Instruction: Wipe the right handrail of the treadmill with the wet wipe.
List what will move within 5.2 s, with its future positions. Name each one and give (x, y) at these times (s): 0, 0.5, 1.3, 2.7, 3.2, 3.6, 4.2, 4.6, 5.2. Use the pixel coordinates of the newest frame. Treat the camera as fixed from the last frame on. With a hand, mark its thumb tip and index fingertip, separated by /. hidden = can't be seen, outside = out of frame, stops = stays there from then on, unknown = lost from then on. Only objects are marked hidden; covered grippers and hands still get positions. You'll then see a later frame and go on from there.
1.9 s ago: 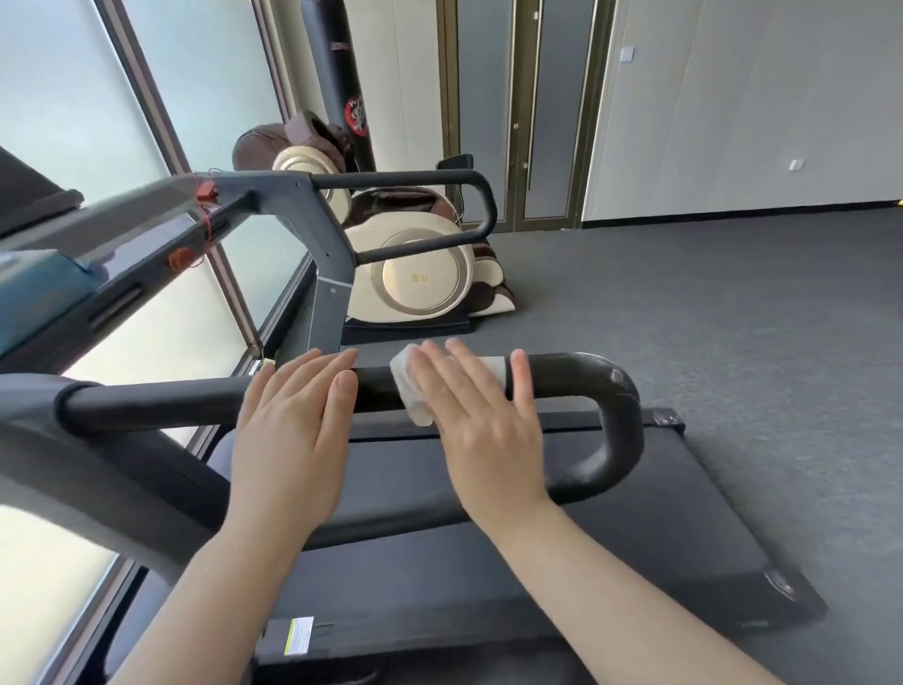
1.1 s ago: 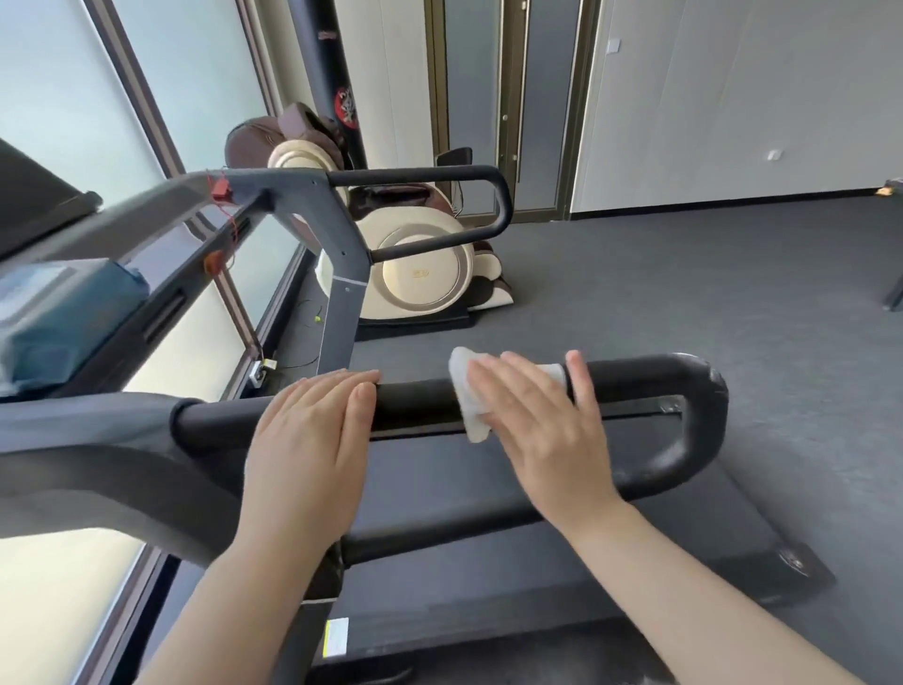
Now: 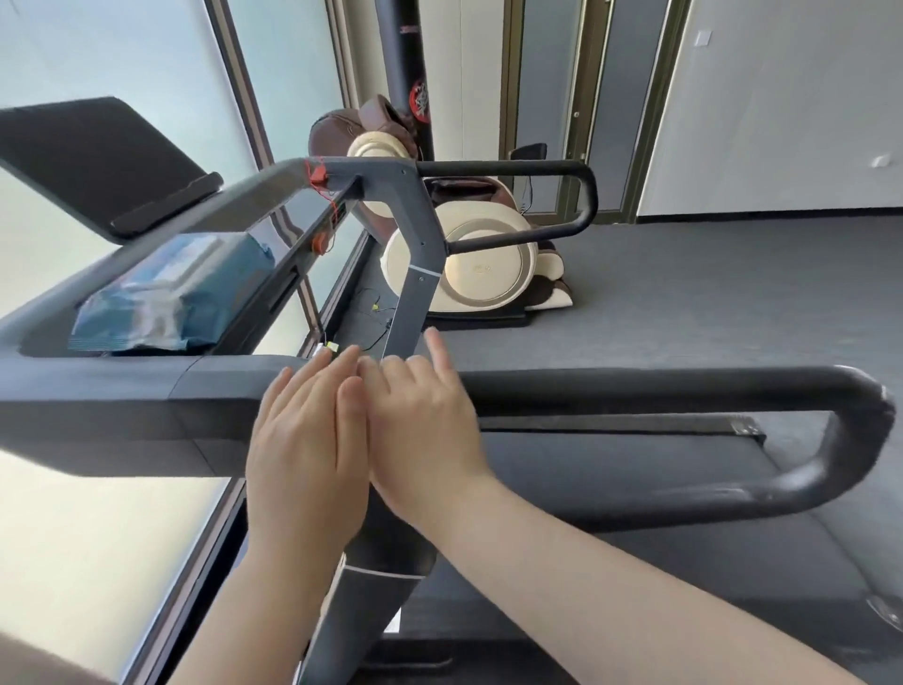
white wet wipe: (494, 389) (373, 402) (635, 379) (750, 361) (747, 375) (762, 365) (767, 366) (634, 375) (535, 388)
left hand: (340, 379)/(355, 353) (314, 379)/(314, 322) (606, 391)/(606, 384) (779, 378)/(705, 356) (783, 386)/(699, 353) (818, 381)/(737, 362) (797, 399)/(746, 372) (595, 395)/(569, 360) (338, 393)/(348, 363)
right hand: (379, 388)/(388, 378) (400, 404)/(387, 371) (619, 385)/(616, 364) (757, 362)/(731, 369) (737, 398)/(736, 356) (729, 403)/(736, 356) (788, 367)/(752, 357) (661, 376)/(641, 373) (542, 388)/(538, 359)

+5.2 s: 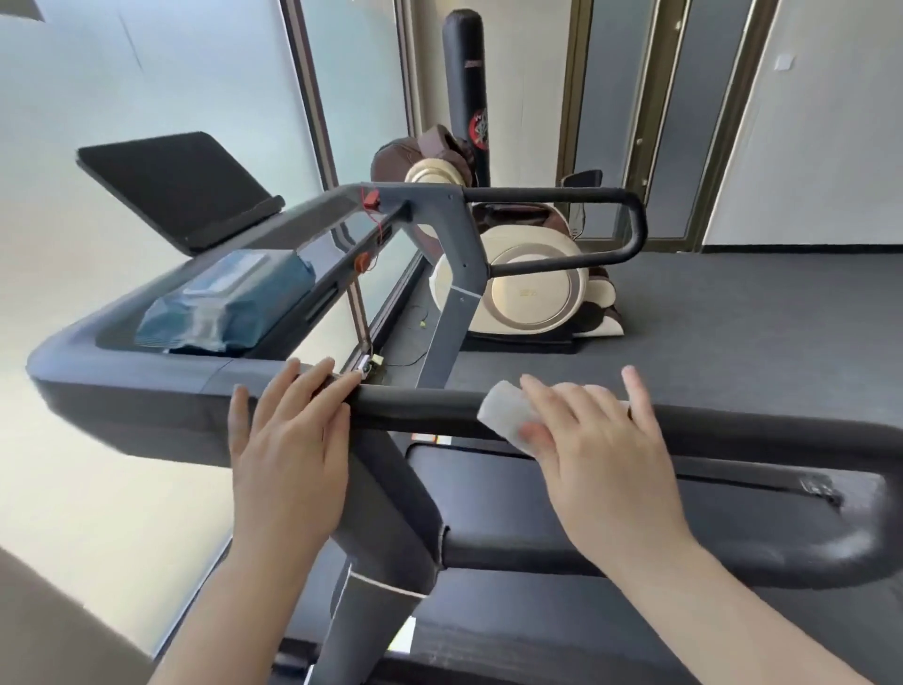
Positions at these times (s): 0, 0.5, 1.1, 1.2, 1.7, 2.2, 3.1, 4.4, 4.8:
white wet wipe: (533, 415) (447, 393) (643, 408) (786, 419) (874, 485) (819, 556) (812, 407) (458, 390) (520, 404)
left hand: (340, 403)/(356, 376) (333, 401)/(351, 377) (615, 431)/(605, 438) (665, 435)/(650, 411) (810, 424)/(785, 403) (815, 415)/(799, 397) (559, 412)/(552, 375) (375, 393)/(404, 397) (414, 405)/(436, 391)
right hand: (538, 416)/(541, 387) (448, 392)/(458, 390) (633, 424)/(626, 404) (778, 419)/(747, 401) outside/(867, 475) (859, 508)/(830, 509) (847, 401)/(821, 438) (409, 417)/(419, 378) (505, 389)/(511, 393)

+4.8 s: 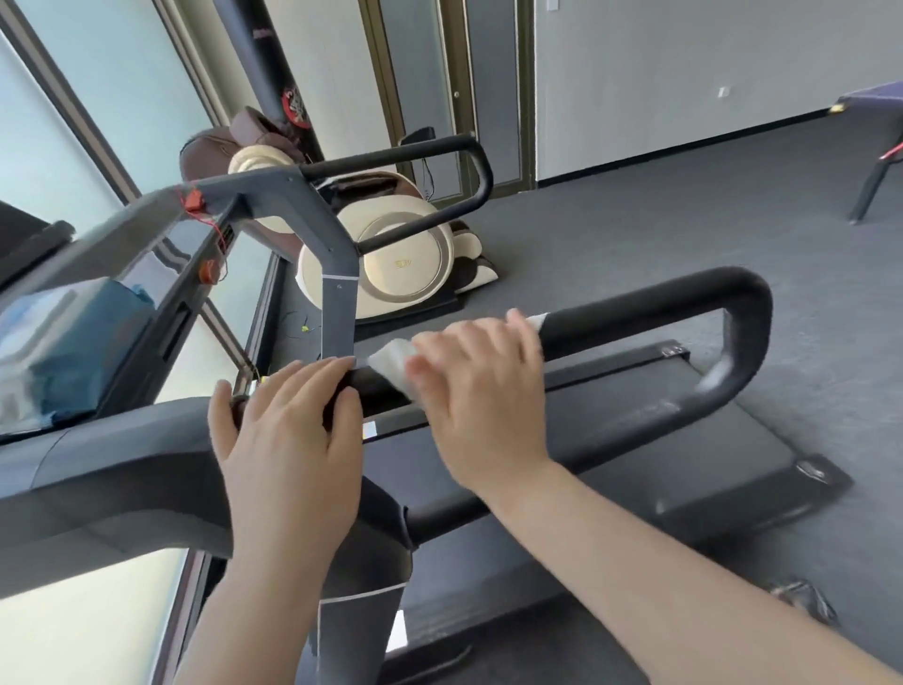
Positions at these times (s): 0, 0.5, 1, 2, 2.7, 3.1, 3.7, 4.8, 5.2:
white wet wipe: (444, 352) (572, 308) (710, 365) (665, 290) (507, 359) (454, 371) (378, 381) (438, 361) (551, 324)
left hand: (335, 392)/(354, 371) (521, 333)/(530, 347) (621, 298)/(603, 288) (598, 306)/(574, 300) (346, 362)/(357, 354) (303, 388)/(314, 370) (264, 401)/(285, 388) (277, 395)/(297, 380) (280, 395)/(303, 377)
right hand: (426, 340)/(431, 346) (568, 305)/(563, 318) (736, 332)/(707, 344) (643, 294)/(607, 281) (504, 379)/(515, 333) (462, 377)/(450, 332) (307, 401)/(303, 383) (383, 386)/(379, 342) (479, 330)/(483, 335)

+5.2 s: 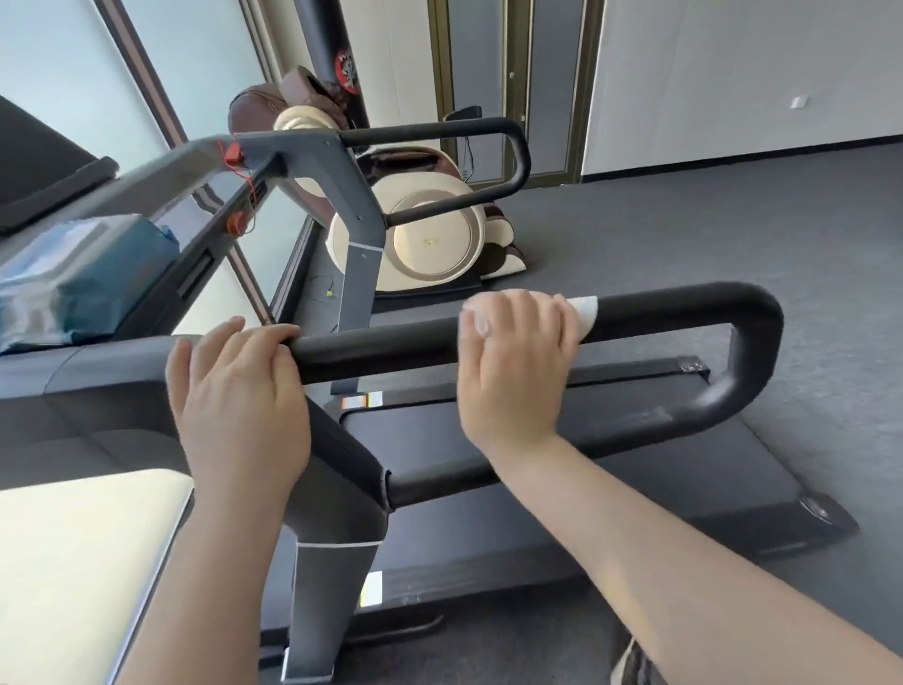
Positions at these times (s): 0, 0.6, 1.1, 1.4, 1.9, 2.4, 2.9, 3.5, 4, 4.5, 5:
white wet wipe: (543, 316) (383, 340) (679, 301) (678, 300) (722, 388) (728, 307) (700, 300) (476, 336) (362, 448) (324, 403) (384, 466)
left hand: (272, 347)/(299, 334) (251, 341)/(286, 328) (454, 338)/(454, 311) (537, 325)/(537, 302) (551, 311)/(560, 293) (551, 308)/(562, 292) (554, 303)/(558, 284) (290, 369)/(305, 326) (249, 387)/(272, 320) (266, 403)/(276, 341) (299, 452)/(322, 412)
right hand: (471, 313)/(477, 319) (331, 377)/(327, 335) (660, 278)/(627, 305) (653, 287)/(633, 304) (747, 351)/(732, 355) (771, 273)/(719, 290) (704, 268)/(664, 295) (467, 350)/(437, 305) (330, 473)/(341, 423) (278, 447)/(297, 391) (369, 502)/(365, 445)

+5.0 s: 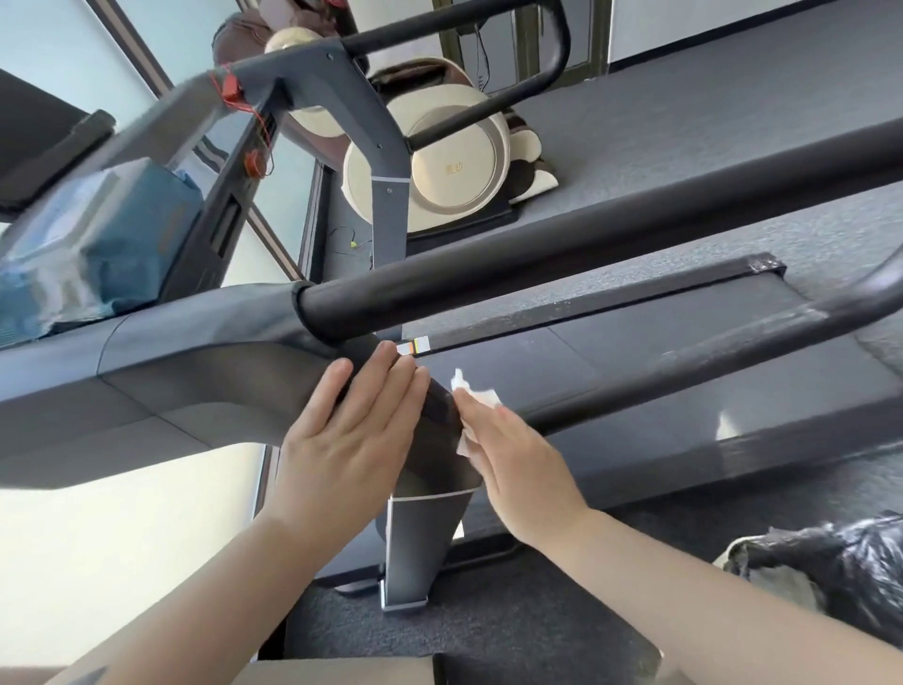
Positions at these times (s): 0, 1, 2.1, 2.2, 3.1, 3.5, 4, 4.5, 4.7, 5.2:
white wet wipe: (476, 410) (565, 397) (617, 391) (618, 385) (537, 396) (555, 405) (592, 399) (696, 364) (610, 406) (680, 357)
left hand: (387, 405)/(405, 358) (466, 486)/(470, 427) (532, 475)/(529, 416) (528, 463)/(528, 413) (514, 470)/(504, 414) (523, 487)/(511, 415) (522, 481)/(509, 414) (585, 448)/(569, 375) (578, 452)/(569, 380) (560, 463)/(563, 386)
right hand: (466, 449)/(452, 389) (551, 450)/(546, 389) (628, 465)/(603, 382) (612, 453)/(598, 372) (560, 501)/(533, 405) (564, 482)/(543, 392) (618, 463)/(586, 380) (683, 415)/(684, 338) (618, 460)/(603, 374) (673, 409)/(666, 351)

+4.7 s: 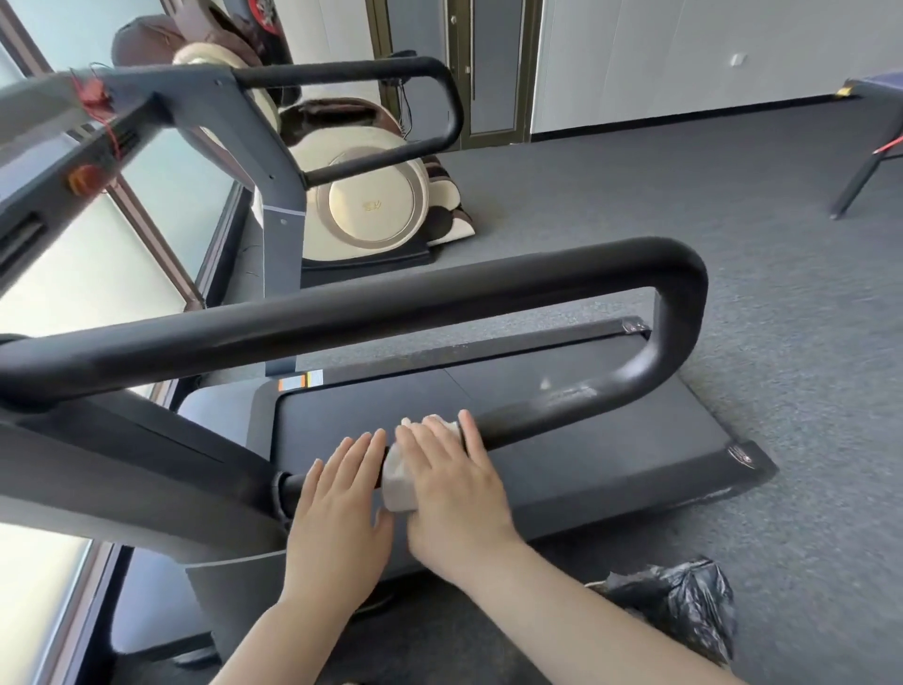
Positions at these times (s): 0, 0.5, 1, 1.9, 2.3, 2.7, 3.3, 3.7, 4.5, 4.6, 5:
white wet wipe: (415, 466) (476, 421) (408, 447) (413, 440) (450, 428) (481, 423) (613, 373) (609, 377) (513, 411) (529, 403) (426, 435)
left hand: (381, 512)/(380, 438) (361, 524)/(371, 444) (284, 569)/(283, 490) (374, 530)/(381, 444) (427, 510)/(420, 429) (436, 525)/(420, 434) (425, 518)/(416, 436) (426, 525)/(418, 437) (392, 501)/(383, 418) (361, 537)/(358, 444) (265, 549)/(260, 482)
right hand: (415, 522)/(412, 434) (466, 471)/(464, 415) (392, 500)/(394, 430) (400, 491)/(397, 436) (432, 483)/(427, 432) (474, 472)/(460, 424) (607, 426)/(598, 379) (597, 409)/(579, 376) (508, 439)/(497, 398) (512, 428)/(513, 388) (413, 466)/(413, 417)

